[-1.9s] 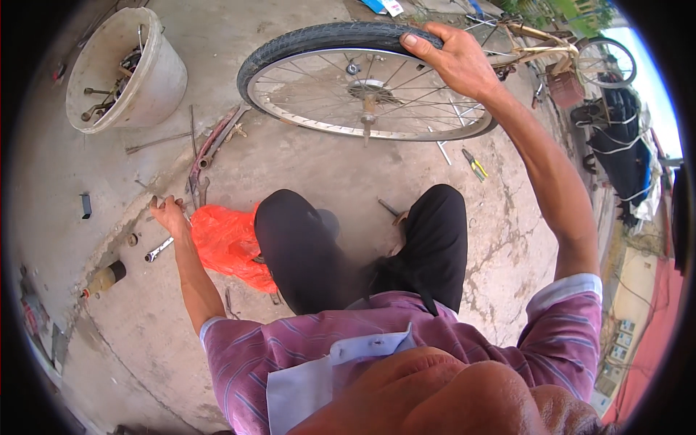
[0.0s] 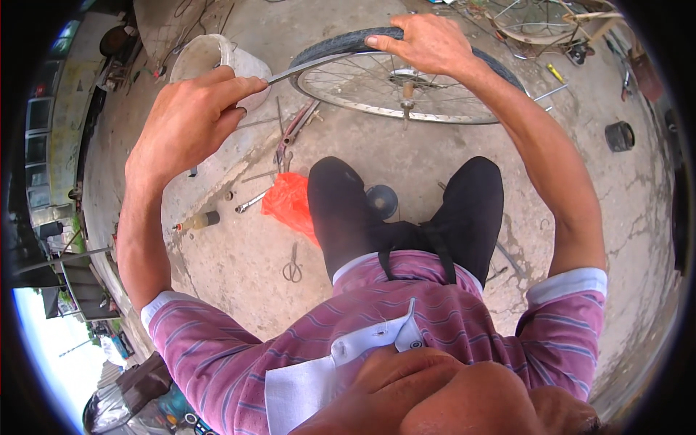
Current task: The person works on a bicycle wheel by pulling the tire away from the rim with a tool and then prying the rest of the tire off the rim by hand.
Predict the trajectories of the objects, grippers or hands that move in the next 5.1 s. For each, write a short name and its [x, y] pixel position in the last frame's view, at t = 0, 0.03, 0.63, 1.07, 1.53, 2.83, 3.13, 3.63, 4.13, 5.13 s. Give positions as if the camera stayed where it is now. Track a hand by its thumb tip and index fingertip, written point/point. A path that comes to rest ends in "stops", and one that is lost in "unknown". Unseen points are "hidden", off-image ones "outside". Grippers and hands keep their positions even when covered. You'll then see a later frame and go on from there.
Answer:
bicycle wheel with black tire: [408, 76] [406, 76] [409, 67] [416, 68] [413, 78] [411, 82] [401, 74] [399, 90] [408, 108] [411, 84]
flat metal pry tool with red end: [285, 74] [285, 74] [368, 77] [403, 68] [431, 68] [439, 76] [422, 74] [408, 101] [415, 134] [411, 93]
screwdriver with dark handle: hidden hidden hidden hidden hidden [286, 199] [250, 187] [298, 98] [311, 101] [374, 82]
left hand: [231, 110]/[257, 83] [232, 105]/[260, 78] [376, 123]/[359, 92] [418, 101]/[398, 73] [439, 101]/[426, 71] [286, 201]/[282, 203] [259, 190]/[255, 186] [285, 116]/[292, 98] [285, 105]/[301, 94] [391, 90]/[384, 80]
right hand: [369, 43]/[396, 34] [369, 44]/[396, 34] [393, 17]/[423, 18] [420, 36]/[439, 10] [442, 49]/[451, 13] [443, 39]/[462, 18] [432, 44]/[453, 16] [422, 72]/[443, 52] [428, 106]/[441, 79] [417, 64]/[437, 44]

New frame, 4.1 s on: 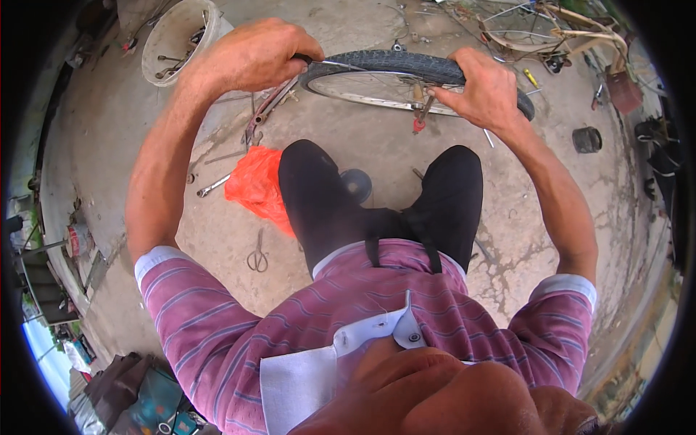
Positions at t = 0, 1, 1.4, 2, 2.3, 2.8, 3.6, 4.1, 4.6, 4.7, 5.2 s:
bicycle wheel with black tire: [418, 85] [421, 63] [425, 62] [432, 60] [435, 61] [429, 67] [420, 60] [426, 59] [427, 59] [427, 59] [430, 67]
flat metal pry tool with red end: [425, 110] [439, 61] [459, 60] [473, 58] [478, 61] [464, 70] [432, 57] [443, 56] [441, 56] [442, 56] [453, 69]
screwdriver with dark handle: [324, 62] [371, 60] [337, 53] [329, 57] [313, 47] [298, 35] [359, 60] [305, 75] [299, 64] [298, 64] [285, 57]
left hand: [295, 62]/[313, 54] [388, 70]/[381, 60] [340, 60]/[337, 47] [327, 66]/[326, 51] [310, 54]/[315, 42] [299, 35]/[305, 37] [366, 63]/[361, 57] [304, 86]/[303, 70] [295, 75]/[304, 54] [293, 76]/[303, 57] [290, 59]/[308, 52]
right hand: [438, 86]/[455, 63] [430, 46]/[452, 32] [431, 35]/[452, 22] [453, 33]/[469, 17] [461, 39]/[477, 21] [462, 56]/[477, 39] [448, 37]/[466, 24] [458, 38]/[475, 22] [461, 37]/[477, 18] [463, 38]/[480, 19] [476, 57]/[490, 39]

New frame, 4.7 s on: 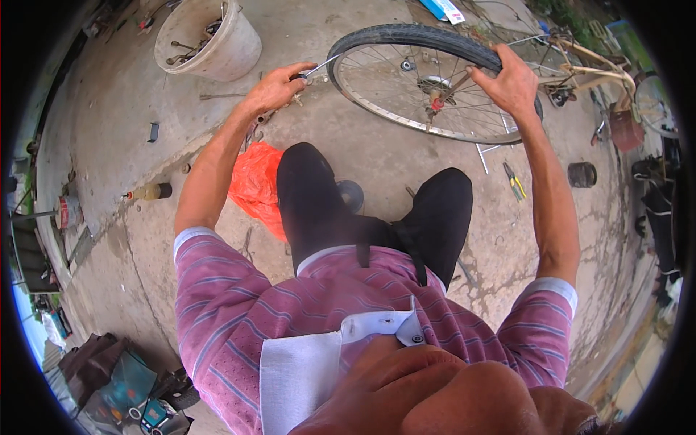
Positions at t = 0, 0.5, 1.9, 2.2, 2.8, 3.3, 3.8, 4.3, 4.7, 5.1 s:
bicycle wheel with black tire: [435, 84] [436, 92] [436, 85] [442, 85] [458, 93] [427, 111] [441, 118] [429, 114] [428, 125] [431, 122]
flat metal pry tool with red end: [450, 90] [458, 103] [451, 74] [463, 99] [427, 229] stops
screwdriver with dark handle: [309, 72] [297, 64] [396, 176] stops
left hand: [302, 83]/[315, 65] [302, 66]/[320, 61] [445, 62]/[435, 59] [444, 69]/[434, 69] [400, 94]/[398, 99] [433, 13]/[427, 31] [445, 37]/[427, 55] [444, 12]/[441, 32] [439, 17]/[430, 39] [420, 38]/[410, 56]
right hand: [473, 68]/[492, 50] [482, 87]/[499, 71] [451, 38]/[476, 36] [449, 41]/[473, 40] [476, 35]/[485, 43] [440, 45]/[422, 54] [450, 82]/[434, 86] [421, 85]/[411, 86] [432, 86]/[441, 77] [442, 92]/[422, 108]

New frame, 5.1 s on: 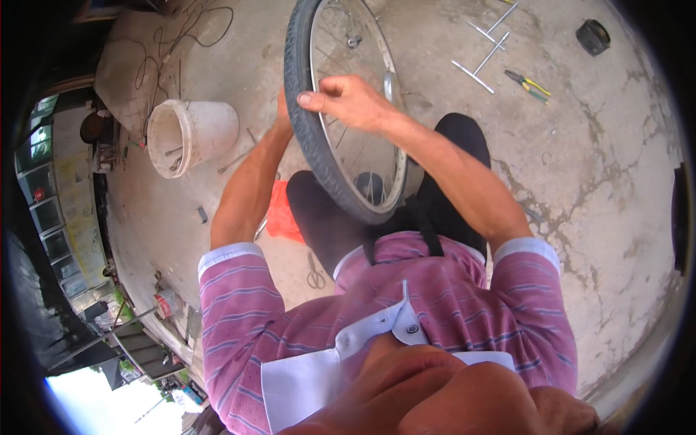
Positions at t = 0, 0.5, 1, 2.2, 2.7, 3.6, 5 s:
bicycle wheel with black tire: [346, 103] [323, 92] [319, 101] [346, 102] [382, 92] [411, 93] [397, 80]
left hand: [284, 45]/[300, 59] [327, 121]/[341, 121] [328, 125]/[341, 122] [284, 33]/[317, 44] outside outside/[388, 7] [420, 161]/[401, 145]
right hand: [298, 91]/[315, 106] [273, 86]/[293, 100] [294, 98]/[314, 109] [309, 114]/[314, 113] [371, 13]/[355, 30] outside/[398, 6] outside

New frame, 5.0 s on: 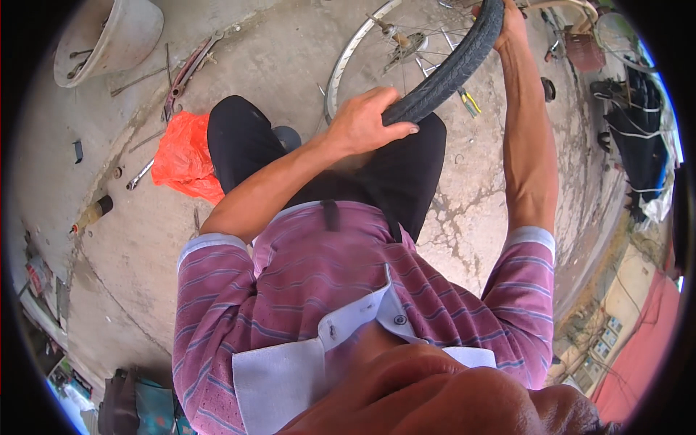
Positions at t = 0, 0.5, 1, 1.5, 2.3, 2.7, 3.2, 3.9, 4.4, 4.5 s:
bicycle wheel with black tire: [413, 49] [389, 48] [397, 44] [444, 48] [429, 45] [438, 31] [413, 36] [387, 11] [390, 22] [388, 20]
left hand: [413, 127]/[395, 105] [414, 8]/[383, 25] outside/[386, 2] [489, 14]/[471, 31] [430, 104]/[412, 86] [429, 90]/[408, 77] [469, 34]/[444, 32] [432, 22]/[404, 15] [403, 84]/[382, 63] [400, 81]/[378, 62]
right hand: outside [428, 22]/[420, 17] [438, 8]/[426, 8] [503, 1]/[479, 14] outside/[486, 6] outside/[487, 4] outside outside outside outside

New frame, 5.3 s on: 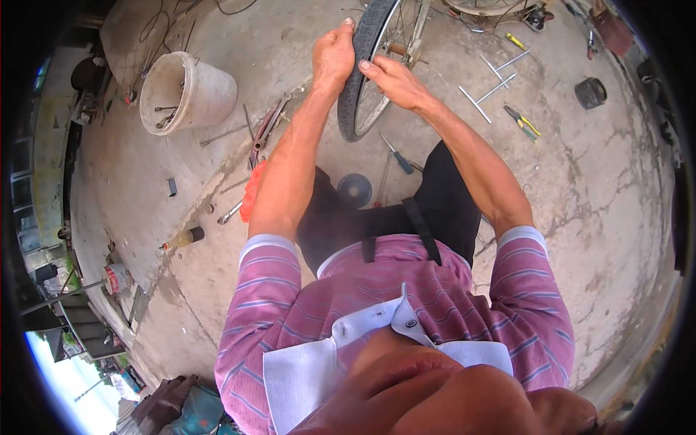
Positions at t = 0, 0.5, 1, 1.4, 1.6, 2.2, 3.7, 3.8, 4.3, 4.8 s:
bicycle wheel with black tire: [386, 49] [405, 54] [417, 55] [406, 46] [385, 74] [380, 78] [371, 87] [369, 88] [347, 85] [357, 78]
left hand: [348, 20]/[358, 42] outside/[402, 13] [390, 77]/[399, 89] [388, 63]/[397, 76] [367, 14]/[389, 35] [371, 1]/[379, 19] [350, 34]/[365, 51] [341, 32]/[359, 48] [303, 24]/[322, 33] [318, 13]/[336, 29]
right hand: [362, 64]/[368, 76] [409, 24]/[413, 35] outside/[437, 9] outside outside [399, 10]/[389, 19] [384, 33]/[384, 38] [377, 37]/[377, 39] [335, 36]/[345, 21] [353, 10]/[363, 7]

